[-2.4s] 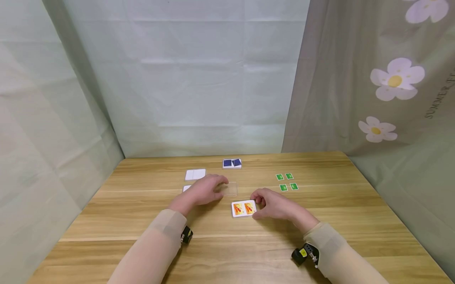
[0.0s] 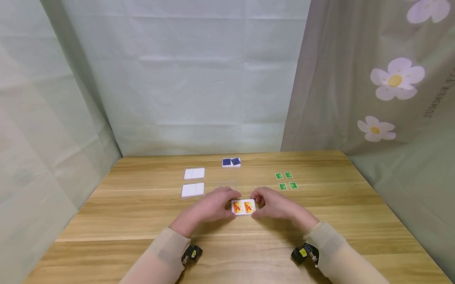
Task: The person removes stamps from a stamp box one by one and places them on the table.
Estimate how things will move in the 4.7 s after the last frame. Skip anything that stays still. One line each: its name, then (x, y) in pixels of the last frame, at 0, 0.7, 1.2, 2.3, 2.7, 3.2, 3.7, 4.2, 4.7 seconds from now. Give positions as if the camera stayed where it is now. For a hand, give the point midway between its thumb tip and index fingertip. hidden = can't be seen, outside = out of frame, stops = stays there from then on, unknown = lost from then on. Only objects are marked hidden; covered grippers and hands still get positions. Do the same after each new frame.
orange and yellow stamp: (249, 207) (248, 207) (249, 205) (251, 199) (264, 193) (282, 189) (293, 187) (287, 197) (286, 198)
right hand: (244, 210) (242, 206) (243, 205) (246, 196) (257, 189) (275, 185) (286, 185) (280, 194) (278, 194)

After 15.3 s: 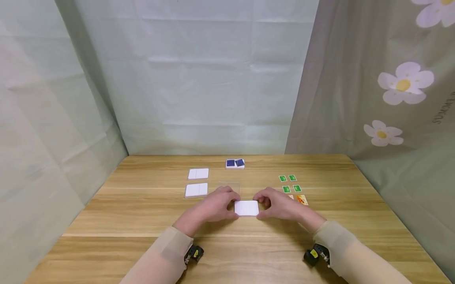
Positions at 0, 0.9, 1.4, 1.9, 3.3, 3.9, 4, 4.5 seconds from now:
clear plastic box lid: (229, 189) (229, 189) (229, 189) (229, 189) (245, 199) (246, 204) stops
left hand: (231, 210) (220, 187) (218, 187) (219, 187) (234, 200) (237, 205) stops

